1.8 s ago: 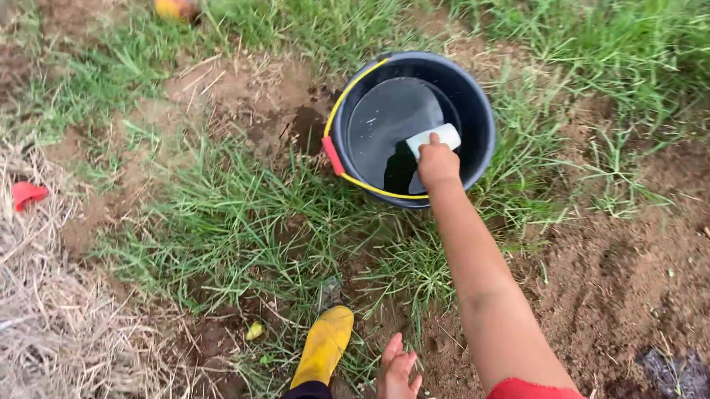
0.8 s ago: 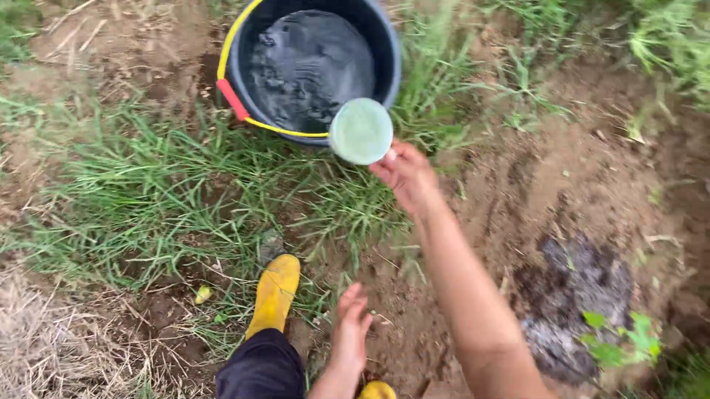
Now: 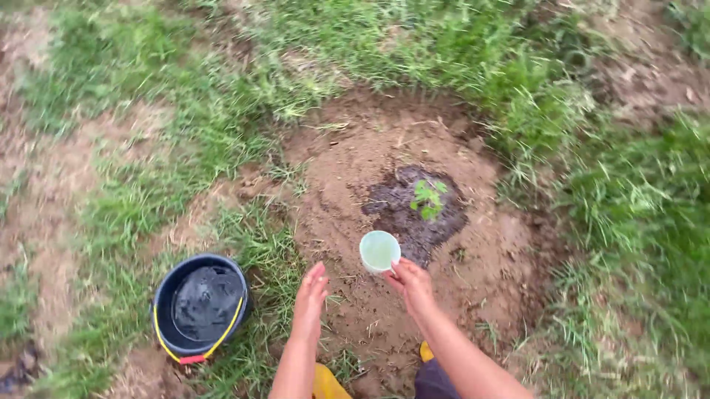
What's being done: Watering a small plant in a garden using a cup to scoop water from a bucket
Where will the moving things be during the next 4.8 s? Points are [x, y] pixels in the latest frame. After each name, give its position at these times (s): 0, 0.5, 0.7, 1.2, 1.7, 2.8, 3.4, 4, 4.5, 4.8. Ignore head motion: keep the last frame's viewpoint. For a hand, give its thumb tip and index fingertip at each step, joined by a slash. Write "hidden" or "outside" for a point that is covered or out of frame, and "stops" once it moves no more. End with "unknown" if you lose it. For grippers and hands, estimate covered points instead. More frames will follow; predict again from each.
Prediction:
pale green plastic cup: [379, 252] [413, 260] [445, 263] [589, 252] outside [692, 30] outside [537, 59] [476, 149] [457, 172]
left hand: [323, 278]/[321, 264] [372, 277]/[374, 264] [403, 271]/[404, 257] [490, 259]/[482, 246] [553, 206]/[544, 193] [550, 87]/[535, 87] [575, 98]/[557, 108] [570, 135]/[553, 141] [493, 183]/[483, 187] [453, 188]/[443, 190]
right hand: [393, 263]/[392, 258] [426, 276]/[425, 274] [458, 276]/[456, 279] [603, 267]/[603, 281] outside outside/[708, 33] outside [541, 50]/[548, 48] [481, 139]/[484, 137] [461, 163]/[461, 160]

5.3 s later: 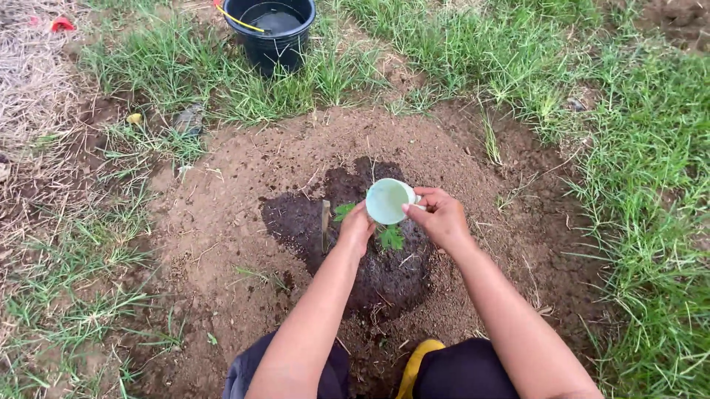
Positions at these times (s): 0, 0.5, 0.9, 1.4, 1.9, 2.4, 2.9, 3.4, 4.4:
pale green plastic cup: [390, 202] [381, 216] [360, 229] [356, 241] [352, 255] [418, 256] [461, 258] [463, 221] [422, 176]
left hand: [367, 207]/[371, 201] [364, 219]/[366, 212] [343, 241]/[343, 235] [329, 252]/[330, 246] [346, 259]/[339, 258] [396, 266]/[398, 271] [438, 270]/[438, 271] [432, 240]/[433, 239] [390, 198]/[389, 191]
right hand: [407, 209]/[413, 212] [398, 225]/[406, 224] [374, 240]/[383, 237] [367, 250]/[376, 246] [362, 264]/[371, 261] [430, 269]/[439, 270] [468, 272]/[479, 279] [467, 240]/[478, 243] [430, 197]/[438, 198]

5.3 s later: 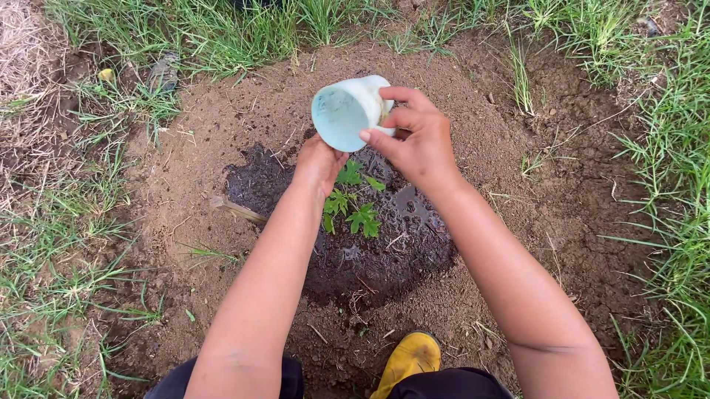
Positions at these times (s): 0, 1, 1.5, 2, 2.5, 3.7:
pale green plastic cup: [351, 112] [423, 158] [356, 195] [416, 153] [404, 249] outside
left hand: [343, 135]/[345, 122] [387, 177]/[394, 167] [347, 209]/[360, 202] [303, 256]/[314, 266] [322, 243]/[328, 217] outside
right hand: [367, 132]/[381, 134] [432, 186]/[448, 193] [369, 247]/[387, 248] [420, 203]/[440, 209] [457, 275]/[432, 257] outside

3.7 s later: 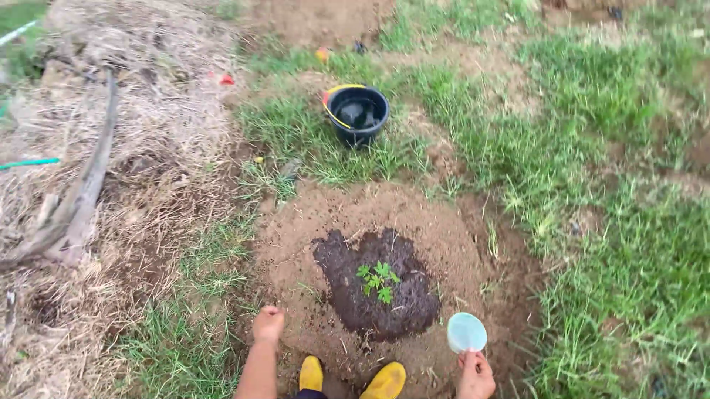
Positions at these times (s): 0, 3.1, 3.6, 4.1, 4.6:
pale green plastic cup: [467, 334] [281, 110] [294, 51] [345, 64] [362, 105]
left hand: [283, 313]/[282, 313] [79, 72]/[82, 85] outside [311, 40]/[314, 44] [341, 92]/[344, 94]
right hand: [471, 350]/[464, 360] [278, 116]/[276, 123] [288, 55]/[289, 63] [341, 68]/[340, 72] [354, 105]/[356, 108]

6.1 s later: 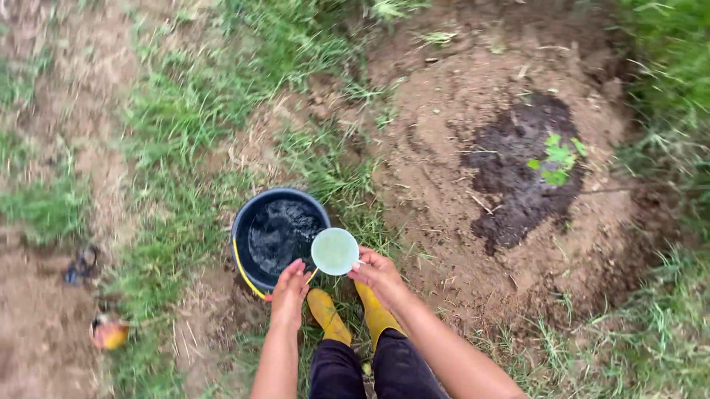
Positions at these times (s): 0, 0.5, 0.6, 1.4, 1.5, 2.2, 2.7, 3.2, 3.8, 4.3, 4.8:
pale green plastic cup: [335, 252] [558, 306] [600, 328] outside outside outside outside [709, 136] [671, 114] [686, 111] outside
left hand: [299, 272]/[300, 261] [365, 272]/[365, 259] [387, 270]/[386, 256] [533, 261]/[518, 248] [538, 242]/[523, 230] [629, 246]/[619, 239] outside/[706, 179] [628, 142]/[622, 137] [604, 116]/[597, 121] [607, 121]/[603, 125] [658, 137]/[652, 140]
right hand: [353, 266]/[360, 269] [560, 336]/[562, 340] [602, 359]/[602, 362] outside outside outside outside outside [678, 128]/[681, 129] [685, 127]/[691, 128] outside

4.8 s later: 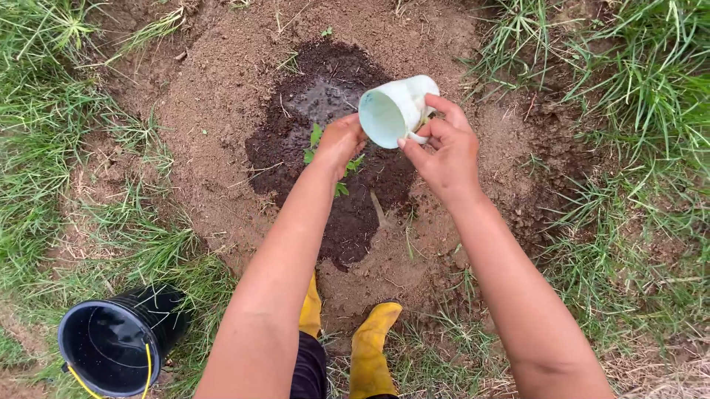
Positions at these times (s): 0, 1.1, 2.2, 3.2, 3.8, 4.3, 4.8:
pale green plastic cup: [397, 111] [304, 92] [386, 125] [380, 103] [494, 279] [519, 335] [467, 329]
left hand: [361, 121]/[370, 121] [285, 124]/[291, 112] [348, 147]/[352, 139] [380, 129]/[384, 126] [231, 173]/[250, 177] unknown
right hand: [405, 139]/[413, 141] [318, 136]/[329, 134] [399, 153]/[407, 154] [388, 147]/[407, 160] [489, 297]/[499, 300] [526, 357]/[531, 353] [481, 351]/[485, 347]

